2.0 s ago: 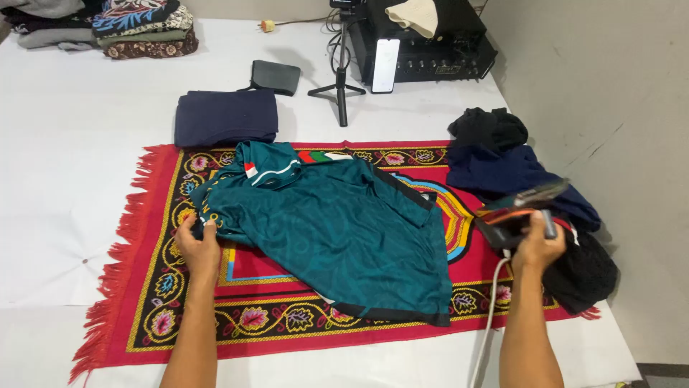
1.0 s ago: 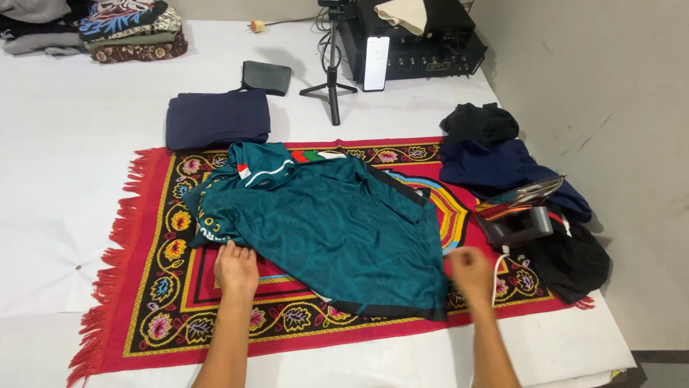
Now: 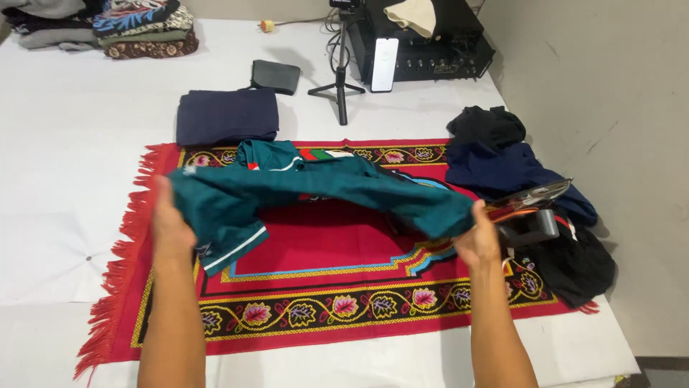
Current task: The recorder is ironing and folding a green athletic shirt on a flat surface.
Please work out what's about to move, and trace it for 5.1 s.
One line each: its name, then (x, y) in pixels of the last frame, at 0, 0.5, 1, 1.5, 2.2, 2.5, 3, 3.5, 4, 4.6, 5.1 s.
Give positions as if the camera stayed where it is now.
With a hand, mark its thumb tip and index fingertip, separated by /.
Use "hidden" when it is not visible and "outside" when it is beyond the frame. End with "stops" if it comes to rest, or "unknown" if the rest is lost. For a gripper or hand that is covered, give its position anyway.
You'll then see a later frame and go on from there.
green athletic shirt: (318, 189) (321, 196) (317, 165) (329, 146) (326, 198) (324, 196) (331, 210) (330, 210) (322, 202) (326, 197) (322, 196)
left hand: (154, 176)/(189, 170) (230, 228)/(229, 226) (173, 155)/(172, 138) (176, 107)/(179, 99) (207, 230)/(187, 212) (212, 261)/(189, 222) (198, 243)/(189, 224) (228, 161)/(210, 144) (190, 150)/(183, 145) (268, 213)/(254, 184) (272, 286)/(263, 250)
right hand: (483, 201)/(461, 198) (429, 237)/(426, 233) (513, 160)/(499, 155) (499, 106)/(481, 104) (466, 230)/(467, 235) (468, 235)/(476, 237) (463, 242)/(484, 237) (423, 156)/(424, 141) (432, 142)/(434, 139) (390, 211)/(404, 184) (435, 254)/(449, 238)

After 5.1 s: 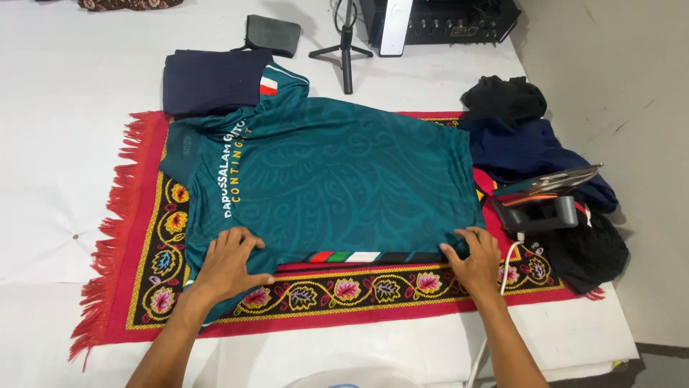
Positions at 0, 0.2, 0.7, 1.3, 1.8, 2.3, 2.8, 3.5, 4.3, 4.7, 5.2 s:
left hand: (272, 280)/(262, 240) (265, 283)/(263, 253) (255, 267)/(261, 257) (234, 218)/(228, 204) (235, 223)/(211, 193) (269, 169)/(257, 145) (339, 240)/(334, 199) (355, 222)/(354, 189) (320, 244)/(319, 210) (246, 231)/(224, 202) (189, 226)/(169, 222)
right hand: (444, 246)/(459, 230) (453, 262)/(465, 241) (480, 254)/(477, 248) (442, 224)/(450, 202) (431, 203)/(458, 179) (421, 191)/(444, 168) (378, 220)/(393, 187) (409, 216)/(426, 190) (434, 223)/(459, 202) stops

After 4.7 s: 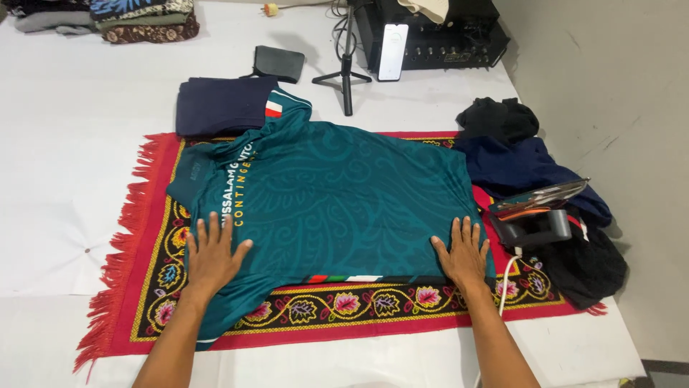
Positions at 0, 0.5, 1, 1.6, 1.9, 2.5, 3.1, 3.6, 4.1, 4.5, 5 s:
corded clothes iron: (535, 216) (535, 216) (535, 216) (535, 216) (535, 216) (532, 213) (506, 185) (364, 232) (452, 224) (454, 222) (362, 247)
left hand: (250, 246)/(229, 218) (194, 242)/(176, 237) (189, 237)/(176, 236) (272, 238)/(261, 216) (306, 259)/(297, 221) (319, 253)/(307, 214) (322, 249)/(309, 211) (322, 250)/(304, 210) (323, 249)/(304, 209) (322, 250)/(304, 209) (296, 242)/(280, 211)
right hand: (434, 238)/(458, 219) (433, 237)/(458, 218) (432, 239)/(457, 219) (421, 237)/(445, 214) (437, 239)/(461, 219) (540, 235)/(568, 235) (516, 189)/(527, 185) (369, 210)/(379, 202) (464, 198)/(480, 200) (466, 199)/(477, 194) (363, 228)/(363, 213)

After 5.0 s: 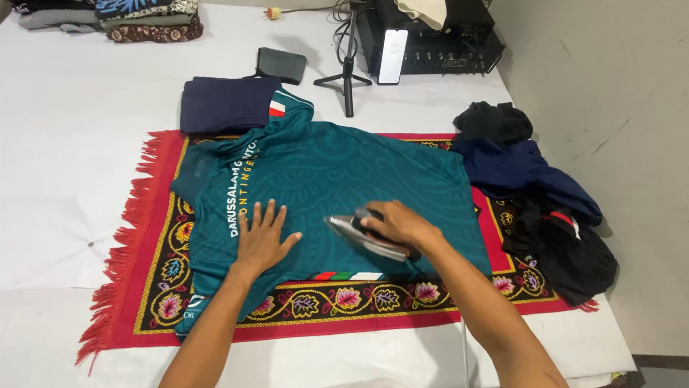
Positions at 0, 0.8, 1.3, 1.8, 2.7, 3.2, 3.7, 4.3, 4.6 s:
corded clothes iron: (369, 235) (430, 234) (359, 219) (454, 218) (345, 233) (313, 247) (342, 222) (454, 226) (470, 230)
left hand: (298, 236)/(281, 206) (292, 235)/(278, 206) (293, 237)/(277, 208) (292, 240)/(277, 208) (240, 238)/(213, 212) (236, 233)/(223, 209) (260, 241)/(246, 212) stops
right hand: (365, 222)/(365, 208) (429, 219)/(435, 209) (356, 197)/(362, 189) (461, 192)/(469, 194) (337, 216)/(342, 206) (307, 242)/(305, 229) (337, 205)/(342, 194) (460, 203)/(469, 200) (480, 209)/(492, 203)

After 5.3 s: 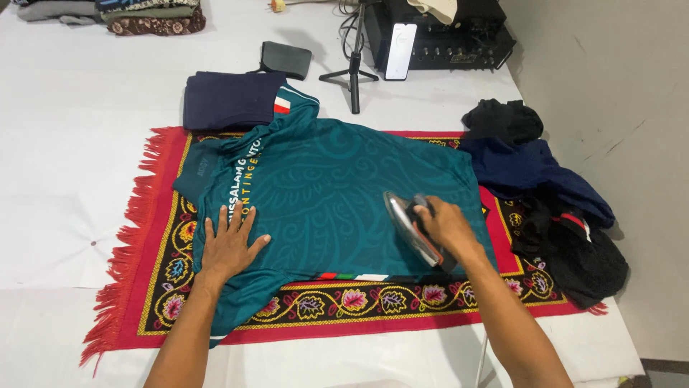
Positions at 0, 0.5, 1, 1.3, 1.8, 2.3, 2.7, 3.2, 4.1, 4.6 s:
corded clothes iron: (415, 230) (478, 231) (397, 228) (404, 231) (468, 226) (432, 220) (360, 233) (354, 249) (367, 243) (430, 229)
left hand: (267, 239)/(252, 208) (267, 240)/(251, 209) (306, 228)/(291, 196) (305, 229)/(291, 198) (306, 229)/(291, 198) (306, 229)/(292, 198) (297, 220)/(287, 196) (288, 220)/(281, 199) stops
right hand: (416, 208)/(424, 198) (486, 208)/(495, 202) (402, 207)/(409, 197) (404, 210)/(410, 199) (476, 203)/(487, 198) (442, 199)/(448, 192) (357, 216)/(362, 207) (350, 237)/(352, 222) (361, 229)/(363, 219) (433, 206)/(441, 202)

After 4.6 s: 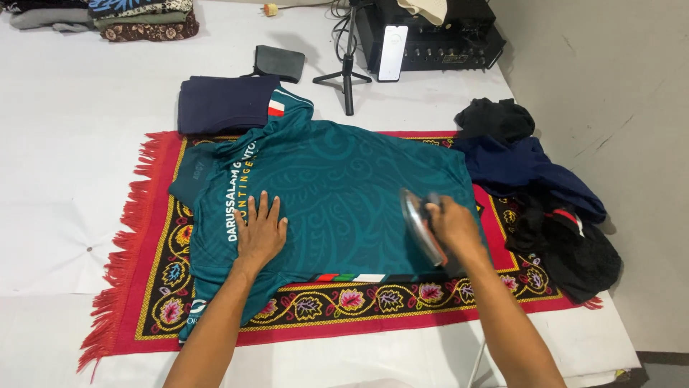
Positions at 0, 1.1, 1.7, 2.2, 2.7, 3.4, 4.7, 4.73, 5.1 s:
corded clothes iron: (425, 227) (371, 223) (317, 233) (298, 231) (275, 246) (260, 255) (466, 237) (472, 238) (528, 231)
left hand: (284, 222)/(275, 198) (275, 222)/(259, 197) (250, 211)/(244, 195) (228, 213)/(222, 198) (180, 203)/(200, 194) (146, 203)/(182, 191) (285, 230)/(272, 200) stops
right hand: (428, 204)/(436, 200) (368, 201)/(372, 192) (309, 221)/(310, 207) (287, 217)/(294, 211) (265, 241)/(263, 227) (250, 253)/(242, 237) (474, 214)/(486, 211) (481, 215)/(492, 213) (542, 219)/(557, 231)

